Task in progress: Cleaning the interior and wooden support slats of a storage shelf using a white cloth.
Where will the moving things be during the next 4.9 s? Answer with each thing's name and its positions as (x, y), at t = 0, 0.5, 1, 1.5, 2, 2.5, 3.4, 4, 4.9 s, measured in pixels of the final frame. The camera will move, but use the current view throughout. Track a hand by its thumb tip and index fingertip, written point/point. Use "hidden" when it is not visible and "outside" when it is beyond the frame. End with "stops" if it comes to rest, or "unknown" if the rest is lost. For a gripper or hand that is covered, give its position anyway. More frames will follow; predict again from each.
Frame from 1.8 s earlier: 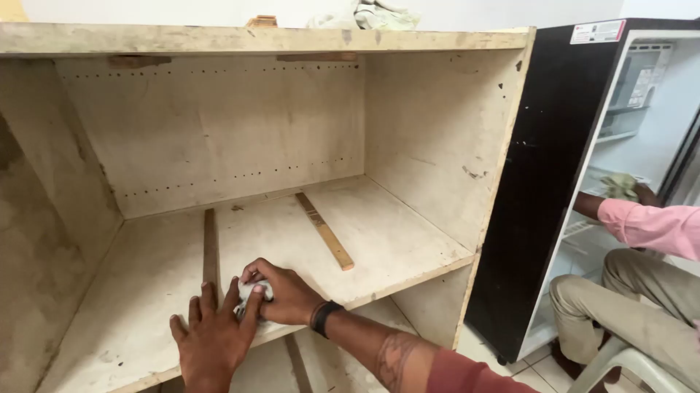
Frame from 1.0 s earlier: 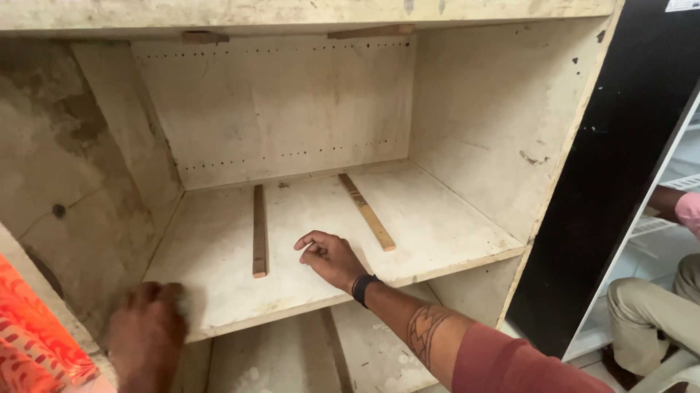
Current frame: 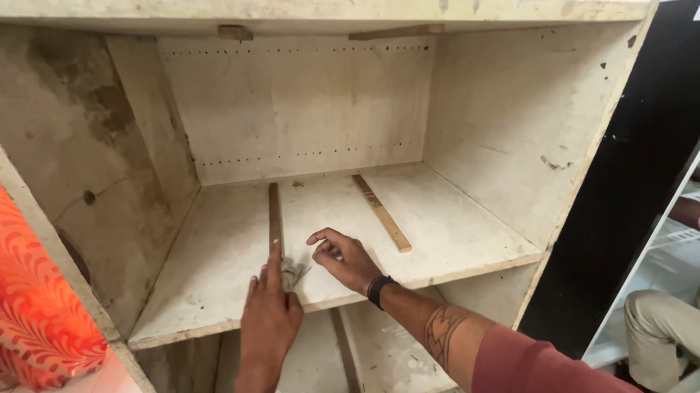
small crumpled white cloth: (292, 274) (324, 248) (316, 259) (305, 257) (371, 231) (392, 221) (377, 231) (369, 244) (389, 223)
left hand: (287, 297)/(272, 241) (341, 278)/(298, 225) (277, 238)/(252, 221) (279, 257)/(256, 247) stops
right hand: (316, 255)/(310, 246) (318, 252)/(313, 231) (336, 240)/(323, 230) (311, 262)/(305, 251) (386, 238)/(373, 230) (400, 228)/(392, 213) (385, 234)/(383, 221) (379, 244)/(373, 235) (397, 225)/(398, 212)

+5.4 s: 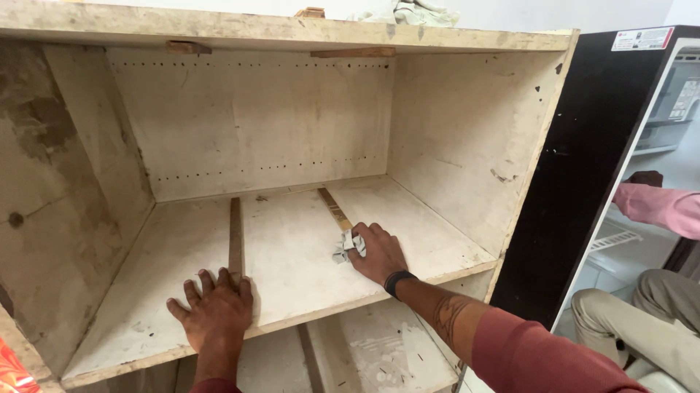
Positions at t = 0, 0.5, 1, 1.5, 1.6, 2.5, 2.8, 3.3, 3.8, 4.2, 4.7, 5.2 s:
small crumpled white cloth: (349, 247) (349, 247) (350, 243) (337, 252) (325, 260) (310, 258) (320, 266) (310, 258) (421, 241) (356, 239) (300, 248) (392, 268)
left hand: (241, 282)/(221, 274) (242, 282)/(221, 273) (241, 283)/(222, 275) (299, 271)/(285, 254) (301, 275)/(300, 255) (302, 272)/(295, 252) (304, 272)/(297, 252) (304, 275)/(298, 253) stops
right hand: (353, 250)/(356, 239) (355, 249)/(355, 238) (354, 250)/(363, 236) (349, 258)/(347, 248) (341, 265)/(337, 255) (322, 276)/(313, 256) (334, 285)/(327, 276) (328, 277)/(322, 270) (432, 250)/(427, 242) (358, 232)/(356, 233) (305, 263)/(304, 259) (400, 276)/(398, 275)

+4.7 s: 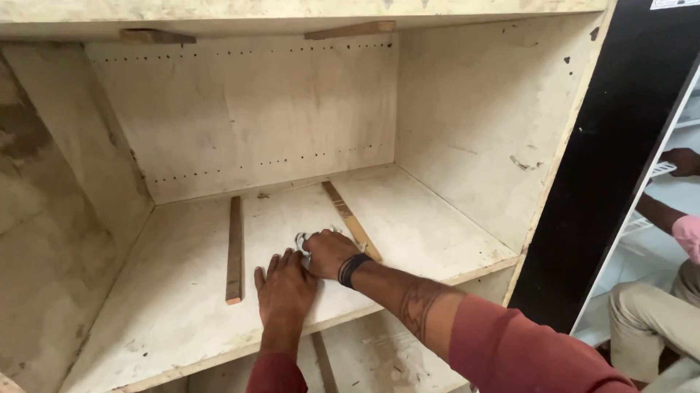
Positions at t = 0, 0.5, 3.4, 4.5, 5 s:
small crumpled white cloth: (303, 243) (402, 262) (340, 228) (270, 264) (297, 257)
right hand: (309, 259)/(308, 255) (410, 271)/(408, 269) (339, 248)/(334, 243) (276, 278)/(276, 267) (295, 277)/(298, 260)

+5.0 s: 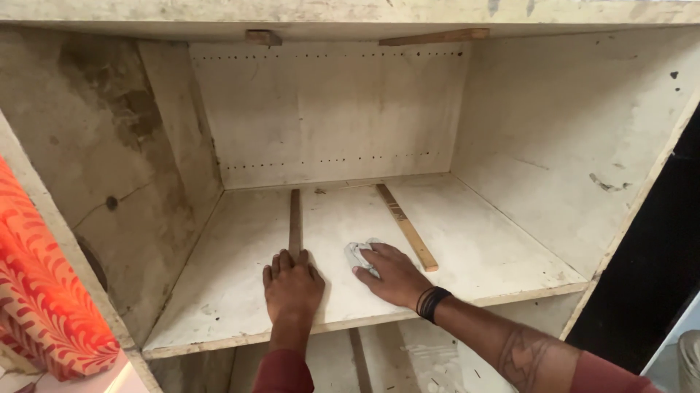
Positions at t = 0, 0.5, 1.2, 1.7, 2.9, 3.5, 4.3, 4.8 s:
small crumpled white cloth: (360, 254) (421, 254) (468, 241) (461, 235) (367, 245) (372, 242) (369, 247) (376, 249)
left hand: (309, 266)/(301, 251) (311, 265)/(302, 250) (358, 273)/(329, 230) (364, 279)/(340, 255) (365, 270)/(352, 256) (364, 267)/(353, 252) stops
right hand: (357, 273)/(360, 258) (432, 267)/(425, 262) (472, 250)/(472, 239) (461, 241)/(463, 235) (369, 257)/(364, 251) (372, 257)/(365, 251) (372, 262)/(367, 254) (373, 274)/(368, 258)

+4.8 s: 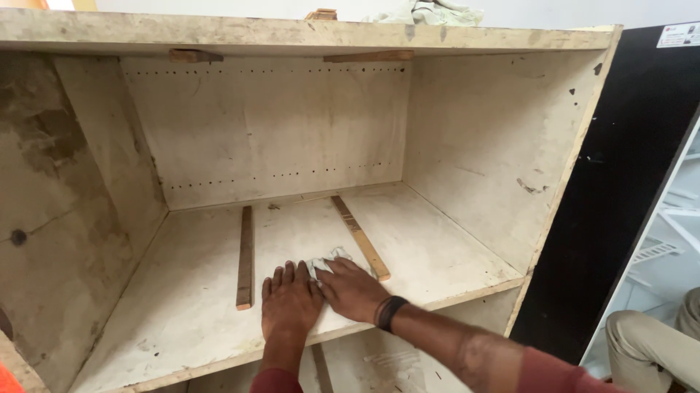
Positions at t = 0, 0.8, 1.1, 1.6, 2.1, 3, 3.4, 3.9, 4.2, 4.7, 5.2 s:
small crumpled white cloth: (326, 262) (411, 264) (438, 242) (440, 239) (325, 257) (311, 275) (272, 274) (277, 291) (304, 324) (311, 331) (307, 278)
left hand: (312, 281)/(300, 262) (311, 280)/(301, 264) (311, 281)/(301, 265) (310, 281)/(300, 264) (310, 281)/(297, 260) (299, 292)/(303, 258) (250, 281)/(246, 265) (254, 298)/(263, 279) (279, 324)/(292, 311) (286, 334)/(302, 313) (312, 300)/(292, 257)
right hand: (323, 287)/(318, 271) (421, 281)/(417, 270) (447, 258)/(440, 245) (439, 246)/(439, 231) (340, 268)/(328, 255) (321, 270)/(310, 258) (321, 273)/(305, 256) (319, 276)/(305, 264) (319, 276)/(305, 265) (319, 276)/(305, 265) (308, 268)/(298, 250)

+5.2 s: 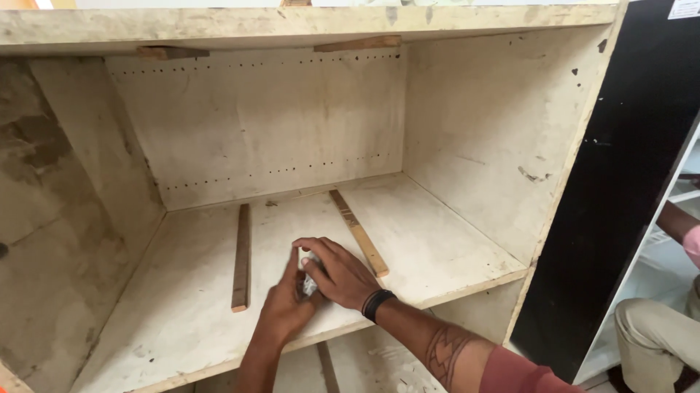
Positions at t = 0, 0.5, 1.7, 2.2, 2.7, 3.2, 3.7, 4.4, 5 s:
small crumpled white cloth: (307, 273) (304, 287) (457, 245) (423, 231) (339, 237) (302, 253) (353, 222) (375, 256) (355, 243)
left hand: (313, 294)/(292, 253) (287, 295)/(288, 274) (283, 283)/(270, 266) stops
right hand: (307, 263)/(295, 246) (308, 274)/(298, 268) (461, 248)/(441, 234) (421, 239)/(421, 221) (329, 257)/(317, 248) (308, 259)/(292, 250) (369, 237)/(345, 223) (388, 260)/(373, 260) (353, 247)/(344, 236)

